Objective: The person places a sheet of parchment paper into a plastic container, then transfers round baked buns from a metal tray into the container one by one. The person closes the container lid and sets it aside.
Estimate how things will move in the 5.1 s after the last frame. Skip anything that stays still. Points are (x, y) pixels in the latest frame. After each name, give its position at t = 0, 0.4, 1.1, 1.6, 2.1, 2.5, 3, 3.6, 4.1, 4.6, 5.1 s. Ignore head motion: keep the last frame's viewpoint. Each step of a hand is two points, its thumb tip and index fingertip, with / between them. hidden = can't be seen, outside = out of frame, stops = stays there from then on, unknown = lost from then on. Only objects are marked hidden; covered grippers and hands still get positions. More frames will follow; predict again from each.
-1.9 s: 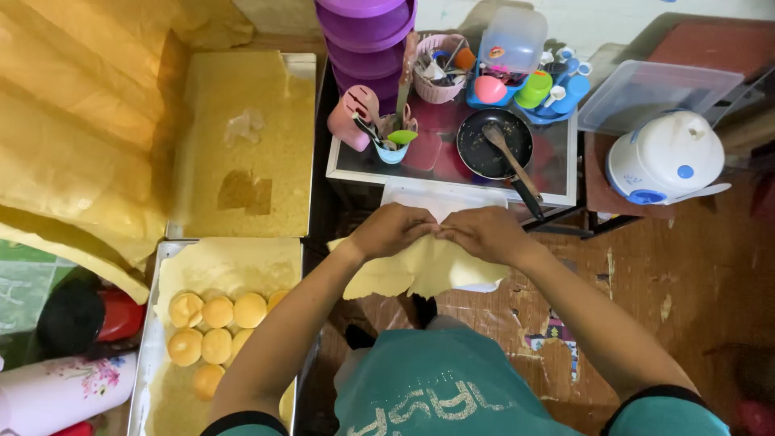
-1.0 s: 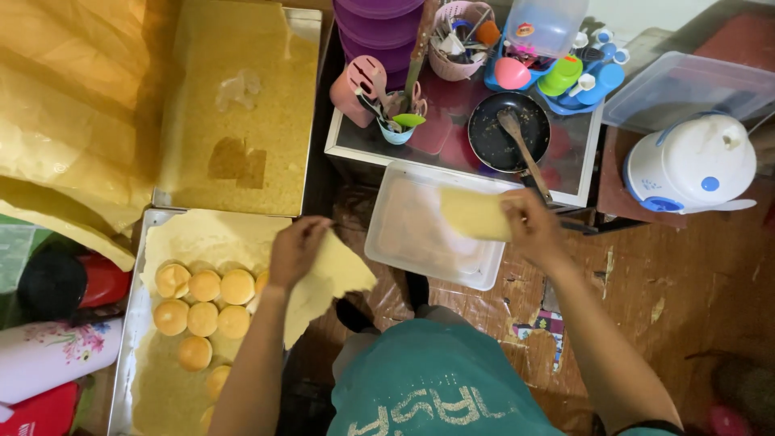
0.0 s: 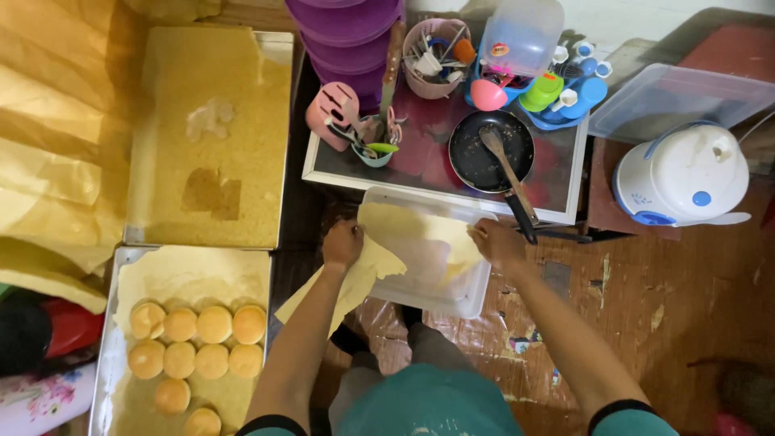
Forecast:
torn yellow parchment strip: (424, 230) (417, 202) (422, 207) (428, 201) (425, 196) (426, 202) (427, 201) (420, 204) (417, 207) (426, 175) (426, 175)
torn yellow parchment strip: (351, 279) (360, 262) (323, 232) (314, 228) (326, 236) (336, 245) (332, 253) (330, 260) (327, 263) (387, 251) (433, 245)
left hand: (362, 228)/(360, 226) (371, 213)/(358, 209) (379, 207)/(386, 187) (381, 200)/(380, 204) (387, 214)/(389, 196) (402, 216)/(392, 213) (399, 212)/(382, 224) (391, 216)/(380, 222) (384, 221)/(374, 214) (412, 195)/(398, 201) (396, 236)/(402, 225)
right hand: (469, 232)/(477, 234) (465, 219)/(470, 220) (462, 221)/(467, 223) (475, 219)/(483, 219) (472, 223)/(479, 223) (475, 222)/(480, 223) (475, 224)/(481, 217) (454, 250)/(453, 233) (454, 257)/(454, 232) (420, 280)/(427, 248) (498, 251)/(514, 238)

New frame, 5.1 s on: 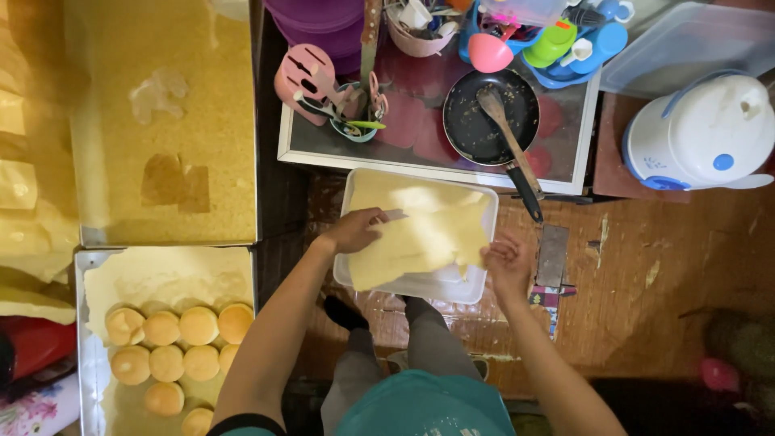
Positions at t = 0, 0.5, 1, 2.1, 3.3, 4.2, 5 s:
torn yellow parchment strip: (421, 196) (421, 196) (421, 196) (401, 190) (397, 232) stops
torn yellow parchment strip: (418, 245) (414, 235) (410, 235) (408, 236) (396, 273) stops
left hand: (379, 236)/(384, 223) (372, 211)/(378, 204) (388, 249)/(382, 226) (386, 249)/(379, 208) (219, 349)/(202, 337) (106, 388)/(98, 385) (233, 348)/(231, 347)
right hand: (487, 249)/(503, 234) (457, 260)/(456, 252) (452, 262)/(451, 253) (433, 232)/(431, 206) (366, 257)/(357, 241) (220, 285)/(214, 269) (210, 308)/(201, 297)

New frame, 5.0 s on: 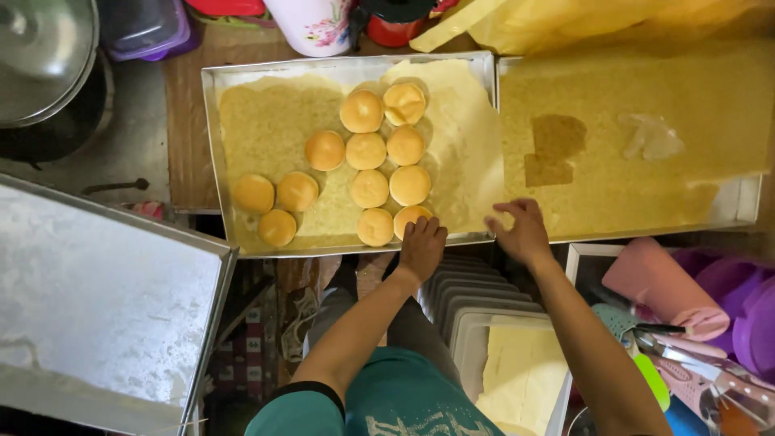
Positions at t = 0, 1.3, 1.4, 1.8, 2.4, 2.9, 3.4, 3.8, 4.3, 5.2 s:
long grease-stained parchment strip: (464, 145) (461, 131) (460, 131) (457, 126) (456, 131) (453, 117) (457, 98) (463, 59) outside (570, 221)
left hand: (441, 240)/(442, 237) (433, 237)/(433, 234) (432, 238)/(432, 234) (429, 240)/(430, 235) (434, 219)/(438, 207) (430, 218)/(430, 209) (434, 184)/(430, 178) (438, 149)/(429, 143) (431, 147)/(429, 136) (492, 164)/(519, 182)
right hand: (491, 221)/(498, 207) (459, 211)/(458, 214) (458, 199)/(451, 198) (458, 195)/(452, 177) (475, 215)/(470, 206) (475, 123)/(479, 122) (479, 76)/(484, 73) (493, 5)/outside outside (611, 361)/(598, 344)

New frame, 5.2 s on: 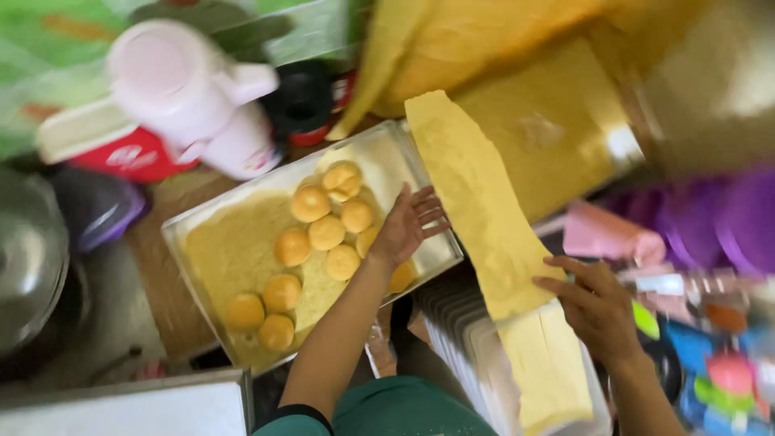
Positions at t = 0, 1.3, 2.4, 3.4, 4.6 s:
long grease-stained parchment strip: (482, 200) (577, 384) (573, 372) stops
left hand: (404, 185)/(435, 189) (548, 334)/(551, 318) (534, 321)/(545, 310) (557, 364)/(561, 324) (553, 356)/(585, 329)
right hand: (562, 290)/(541, 281) (612, 424)/(607, 420) (596, 429)/(609, 413) (596, 421)/(597, 417) (622, 387)/(636, 374)

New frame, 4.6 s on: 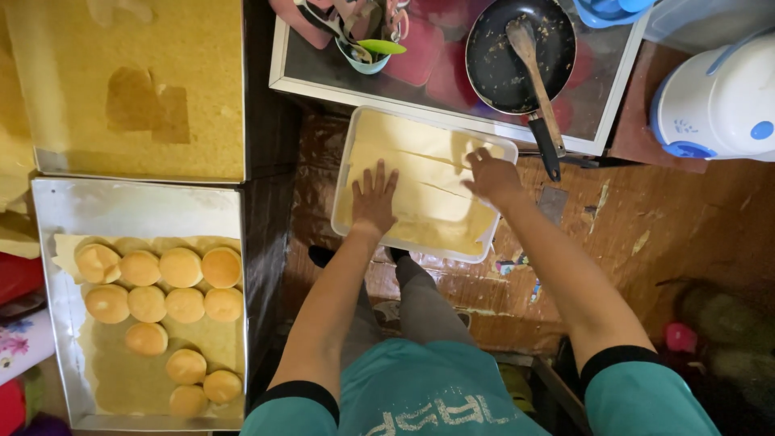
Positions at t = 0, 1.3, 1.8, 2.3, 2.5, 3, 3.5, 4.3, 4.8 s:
left hand: (393, 219)/(395, 169) (369, 210)/(366, 179) (386, 209)/(375, 159) (383, 208)/(375, 160) (383, 212)/(375, 160) (384, 203)/(378, 167) (369, 214)/(375, 173) (360, 209)/(378, 178) (369, 226)/(358, 196)
right hand: (463, 184)/(470, 157) (467, 246)/(461, 186) (466, 184)/(469, 158) (459, 190)/(476, 153) (462, 187)/(481, 153) (499, 182)/(495, 171) (471, 229)/(471, 223) (473, 227)/(468, 224) (455, 245)/(452, 238)

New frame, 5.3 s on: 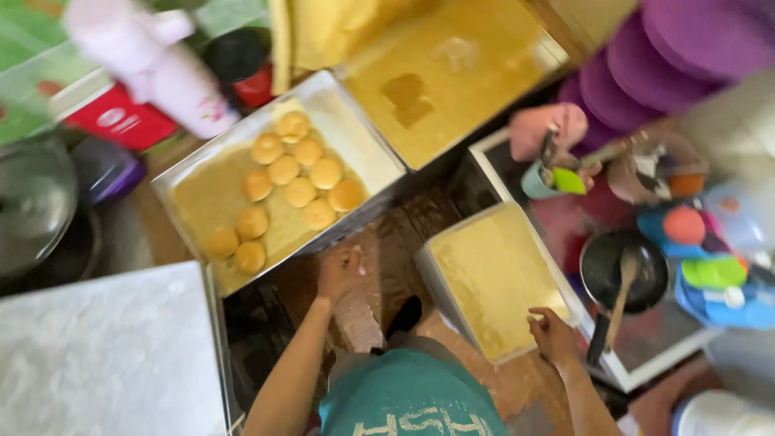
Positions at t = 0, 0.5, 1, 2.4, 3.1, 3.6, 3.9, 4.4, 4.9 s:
left hand: (359, 250)/(360, 266) (287, 361)/(292, 349) outside outside outside outside outside outside (205, 395)/(216, 379)
right hand: (528, 320)/(531, 312) (451, 296)/(449, 280) (357, 281)/(349, 268) (322, 346)/(310, 338) (338, 368)/(327, 359) (378, 335)/(375, 327) (383, 319)/(373, 304) (356, 293)/(356, 277) (281, 225)/(286, 207)

